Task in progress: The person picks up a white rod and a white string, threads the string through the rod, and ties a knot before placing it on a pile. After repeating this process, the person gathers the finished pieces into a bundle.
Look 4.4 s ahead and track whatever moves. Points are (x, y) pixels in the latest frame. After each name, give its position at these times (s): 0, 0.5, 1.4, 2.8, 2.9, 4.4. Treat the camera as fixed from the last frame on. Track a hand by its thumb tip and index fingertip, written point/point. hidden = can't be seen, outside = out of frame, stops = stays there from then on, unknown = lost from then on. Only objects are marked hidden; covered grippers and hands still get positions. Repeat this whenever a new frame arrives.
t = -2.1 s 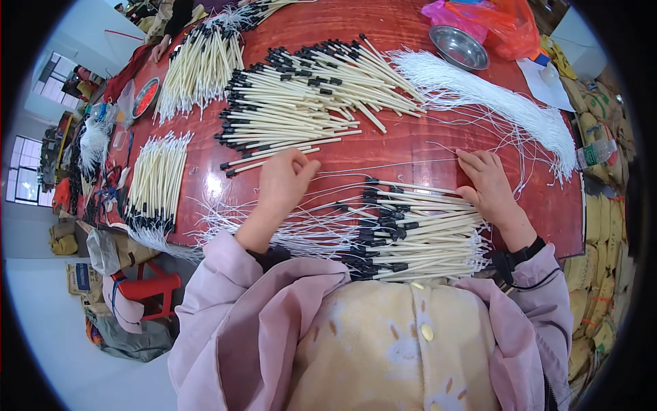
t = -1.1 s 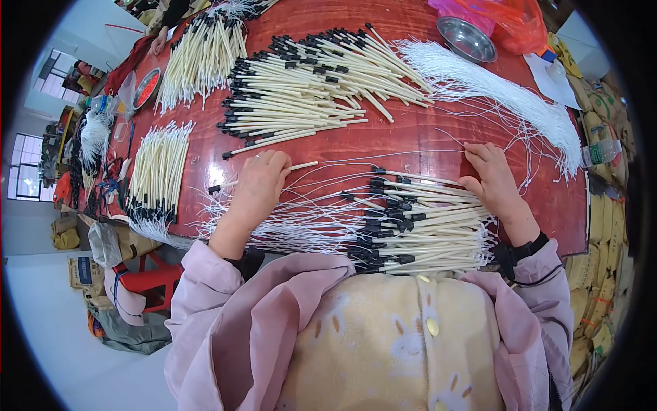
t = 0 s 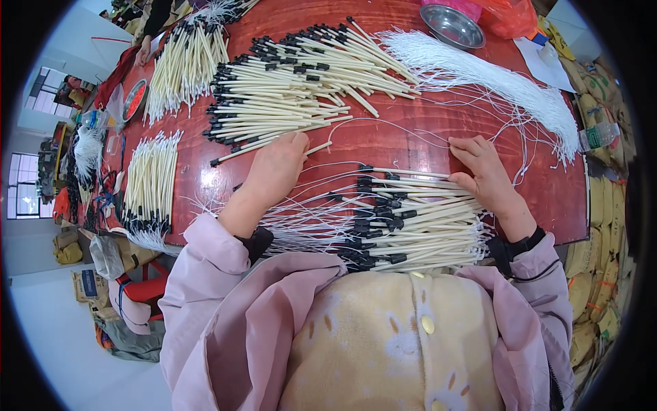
cream rod with black tip: (282, 164) (293, 161) (246, 171) (361, 144) (361, 144) (414, 171)
white string: (423, 137) (423, 137) (425, 148) (426, 139) (426, 140) (314, 168)
left hand: (304, 155)/(301, 149) (324, 151)/(315, 145) (277, 154)/(271, 155) (325, 125)/(326, 119) (314, 131)/(315, 126) (172, 174)/(171, 167)
right hand: (450, 180)/(455, 148) (450, 178)/(453, 148) (452, 179)/(454, 148) (450, 167)/(451, 138) (447, 167)/(446, 140) (472, 179)/(478, 175)

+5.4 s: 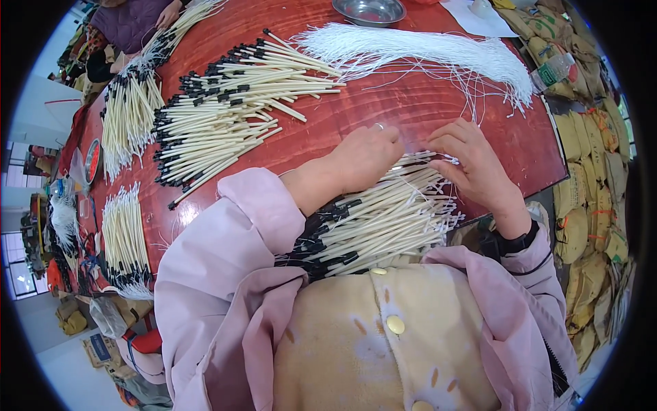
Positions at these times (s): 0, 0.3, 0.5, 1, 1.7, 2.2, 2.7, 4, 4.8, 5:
cream rod with black tip: (203, 181) (203, 181) (203, 181) (203, 181) (203, 181) (203, 181) (203, 181) (210, 220) (276, 157) (305, 153)
white string: (416, 157) (413, 154) (416, 156) (389, 145) (364, 139) (363, 129) (351, 133) (348, 132) (342, 135) (351, 135)
left hand: (388, 164)/(391, 156) (386, 153)/(386, 148) (393, 170)/(391, 164) (286, 122)/(281, 125) (271, 153)/(262, 157) (267, 159)/(259, 163) (250, 179)/(244, 185) (231, 199)/(230, 196) (302, 146)/(302, 139) (335, 136)/(338, 128)
right hand: (437, 166)/(432, 148) (440, 153)/(436, 134) (430, 154)/(426, 134) (432, 129)/(426, 103) (372, 177)/(357, 132) (375, 177)/(363, 130) (384, 167)/(378, 125) (377, 168)/(377, 125) (370, 173)/(361, 128) (366, 163)/(354, 124)

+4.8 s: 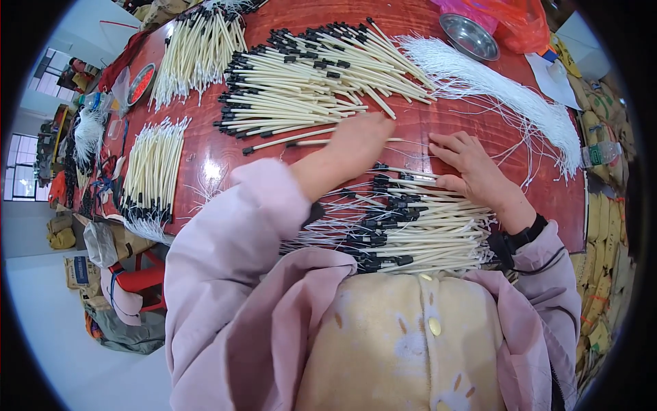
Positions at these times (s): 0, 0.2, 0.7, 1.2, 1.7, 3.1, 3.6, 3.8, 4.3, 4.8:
cream rod with black tip: (345, 141) (375, 148) (367, 146) (378, 129) (427, 174) stops
cream rod with black tip: (295, 138) (295, 138) (295, 138) (295, 138) (295, 138) (295, 138) (298, 144) (285, 146) (285, 165) (287, 161)
white string: (423, 144) (430, 146) (415, 143) (401, 133) (317, 165) hidden (340, 162) stops
white string: hidden hidden hidden hidden (471, 154) (456, 145) stops
left hand: (377, 140)/(378, 133) (412, 142)/(415, 135) (315, 153)/(307, 144) (312, 150)/(306, 136) (207, 203)/(201, 197) (350, 146)/(345, 142) (317, 136)/(319, 130) (312, 142)/(313, 137) (311, 156)/(308, 152) (313, 153)/(313, 149)
right hand: (435, 187)/(437, 143) (434, 177)/(432, 137) (425, 146)/(421, 134) (435, 143)/(440, 138) (476, 233)/(485, 219) (463, 180)/(471, 144) stops

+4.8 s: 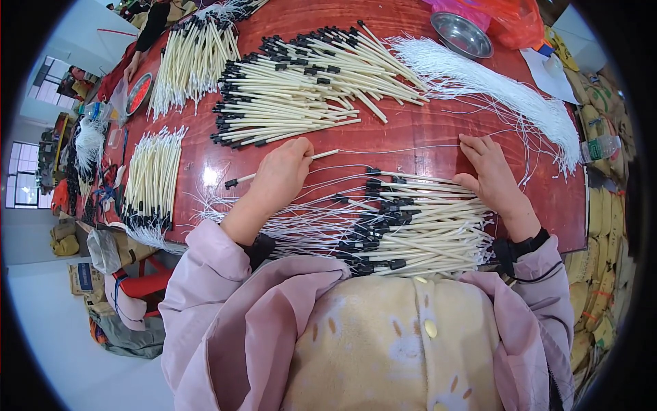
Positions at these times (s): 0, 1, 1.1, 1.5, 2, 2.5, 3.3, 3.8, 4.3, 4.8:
cream rod with black tip: (282, 167) (304, 161) (331, 154) (378, 147) (373, 147) (375, 146) (375, 147) (378, 146) (383, 145) (386, 152)
white string: (452, 145) (452, 145) (451, 144) (435, 142) (430, 143) (436, 144) (436, 146) (442, 146) (443, 147) (462, 159)
left hand: (308, 159)/(308, 155) (335, 157)/(333, 152) (361, 152)/(361, 145) (404, 131)/(404, 126) (341, 154)/(339, 144) (366, 147)/(365, 143) (370, 146)/(369, 142) (367, 147)/(376, 140) (373, 144)/(379, 137) (371, 155)/(370, 148)
right hand: (456, 180)/(465, 144) (452, 180)/(465, 144) (449, 183)/(461, 143) (447, 169)/(449, 129) (440, 161)/(427, 126) (449, 165)/(440, 141) (447, 161)/(438, 148) (452, 157)/(455, 150) (445, 154)/(447, 141) (462, 168)/(466, 151)

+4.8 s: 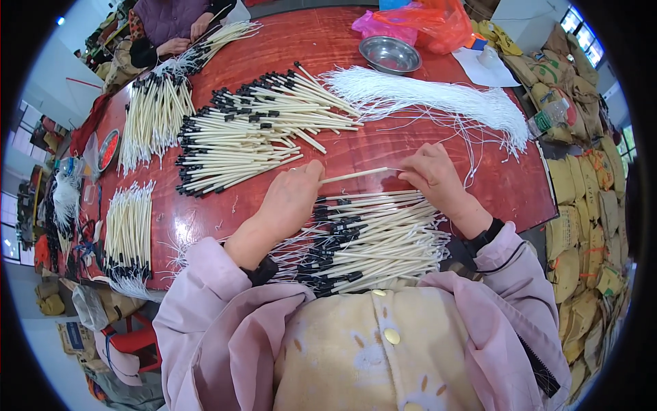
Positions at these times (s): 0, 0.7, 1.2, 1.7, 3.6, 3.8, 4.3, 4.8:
cream rod with black tip: (330, 180) (326, 195) (325, 197) (328, 197) (371, 196) stops
white string: (396, 170) (393, 187) (393, 189) (393, 195) (276, 204) stops
white string: hidden hidden hidden hidden hidden hidden (445, 115) (396, 139)
left hand: (316, 185)/(314, 179) (314, 198)/(313, 193) (313, 203)/(313, 197) (316, 203)/(320, 195) (151, 270)/(146, 265) (206, 201)/(202, 190) (387, 138)/(386, 133) (291, 193)/(292, 187)
right hand: (403, 178)/(404, 161) (396, 193)/(397, 189) (397, 195)/(400, 194) (396, 201)/(394, 197) (442, 240)/(441, 216) (433, 210)/(429, 178) (430, 197)/(426, 168) (413, 173)/(405, 140)

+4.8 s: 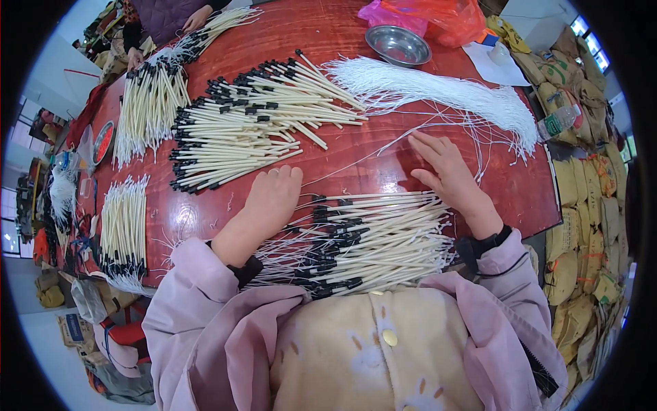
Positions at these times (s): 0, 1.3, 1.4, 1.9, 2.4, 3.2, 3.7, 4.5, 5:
cream rod with black tip: hidden (236, 174) (234, 175) (221, 216) (229, 219) (231, 218) (290, 176) (321, 177) (312, 176)
white string: (402, 136) (384, 162) (384, 163) (382, 162) (383, 162) (382, 161) (379, 161) (378, 165) (389, 151)
left hand: (290, 188)/(291, 183) (258, 162)/(256, 159) (259, 156)/(260, 149) (260, 194)/(258, 190) (267, 194)/(263, 190) (267, 190)/(264, 185) (334, 171)/(336, 165) (319, 177)/(316, 172) (366, 174)/(364, 167)
right hand: (419, 172)/(412, 138) (401, 183)/(394, 157) (401, 181)/(394, 157) (399, 178)/(393, 156) (396, 180)/(393, 157) (396, 181)/(392, 157) (392, 187)/(388, 157) (391, 172)/(374, 146) (409, 168)/(394, 144)

